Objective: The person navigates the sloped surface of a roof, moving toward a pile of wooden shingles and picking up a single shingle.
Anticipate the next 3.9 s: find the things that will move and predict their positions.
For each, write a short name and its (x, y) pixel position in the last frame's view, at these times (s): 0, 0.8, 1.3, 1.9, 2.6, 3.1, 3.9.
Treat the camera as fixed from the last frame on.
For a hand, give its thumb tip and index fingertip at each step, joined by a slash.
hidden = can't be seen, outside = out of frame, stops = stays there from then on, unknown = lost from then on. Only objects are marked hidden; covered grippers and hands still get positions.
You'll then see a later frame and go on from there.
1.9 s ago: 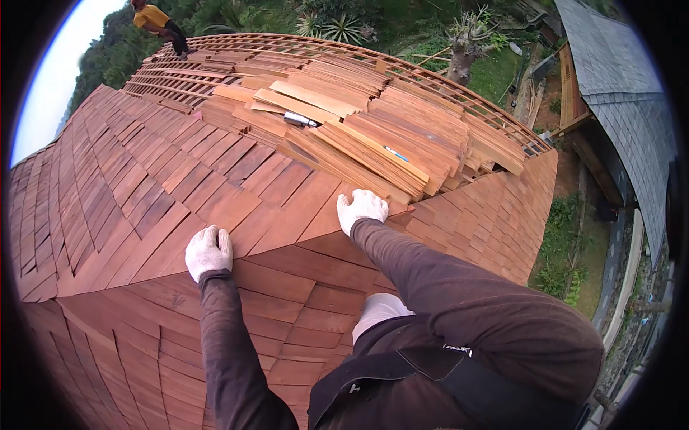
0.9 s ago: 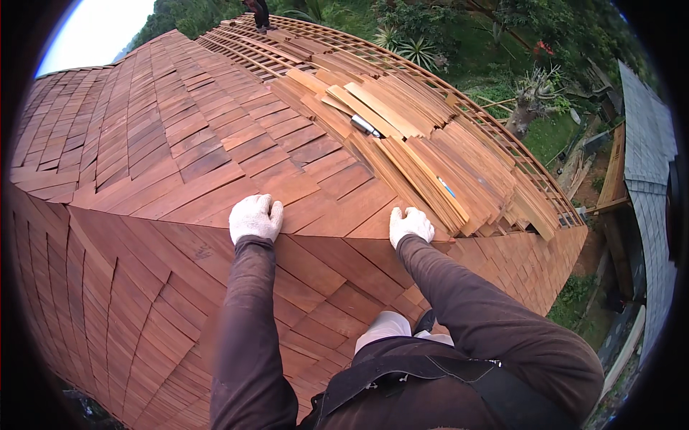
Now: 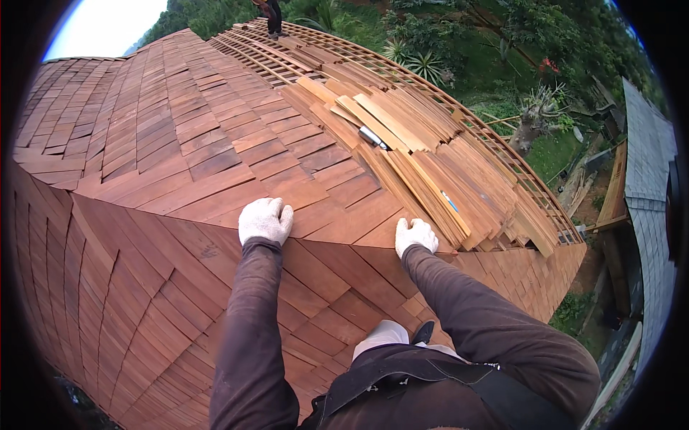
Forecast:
left hand: (287, 207)/(278, 211) (285, 206)/(276, 210) (286, 206)/(277, 209) (283, 205)/(275, 206) (270, 206)/(262, 201) (272, 208)/(265, 203) (282, 207)/(274, 208)

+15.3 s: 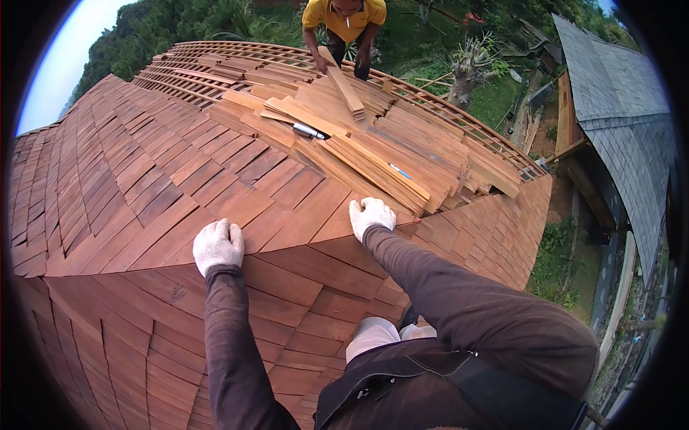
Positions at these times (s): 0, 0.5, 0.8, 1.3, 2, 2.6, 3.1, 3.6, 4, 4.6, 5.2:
pale wooden shingle bundle: (341, 82) (348, 47) (362, 54) (366, 65) (366, 60) (365, 55) (389, 59) (354, 39) (342, 33) (321, 36) (304, 41)
tan wooden shingle bundle: (307, 117) (307, 117) (307, 117) (315, 110) (325, 105) (329, 105) (334, 37) (344, 44) (336, 37) (317, 40) (300, 45)

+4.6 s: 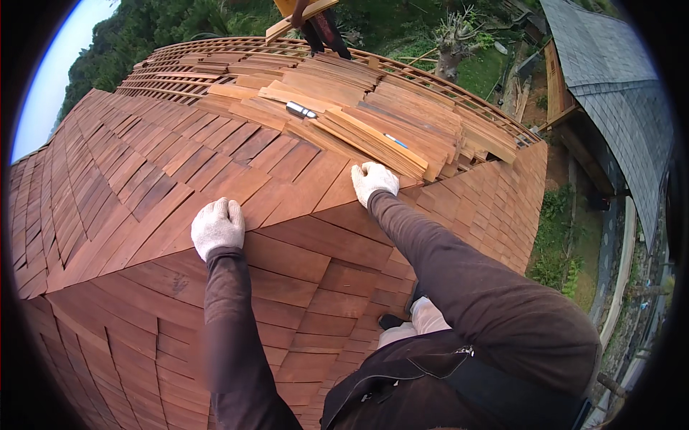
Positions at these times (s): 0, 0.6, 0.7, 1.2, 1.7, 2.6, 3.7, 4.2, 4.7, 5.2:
pale wooden shingle bundle: (304, 13) (283, 25) (279, 27) (249, 37) (218, 45) (194, 48) hidden hidden hidden hidden
tan wooden shingle bundle: (299, 18) (281, 28) (277, 30) (247, 36) (219, 43) (195, 45) hidden hidden hidden hidden

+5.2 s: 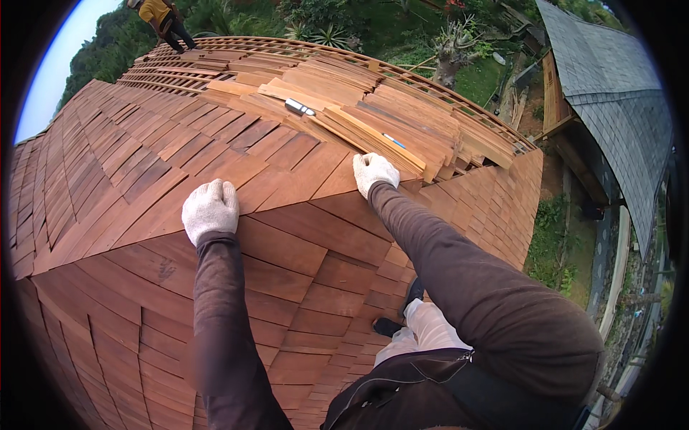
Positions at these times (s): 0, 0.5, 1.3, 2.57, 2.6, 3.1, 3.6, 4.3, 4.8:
left hand: (226, 183)/(220, 191) (225, 184)/(220, 190) (230, 194)/(219, 195) (277, 182)/(271, 189) (276, 182)/(271, 189) (275, 182)/(270, 187) (276, 184)/(270, 189) (283, 169)/(277, 179) (280, 167)/(274, 173)

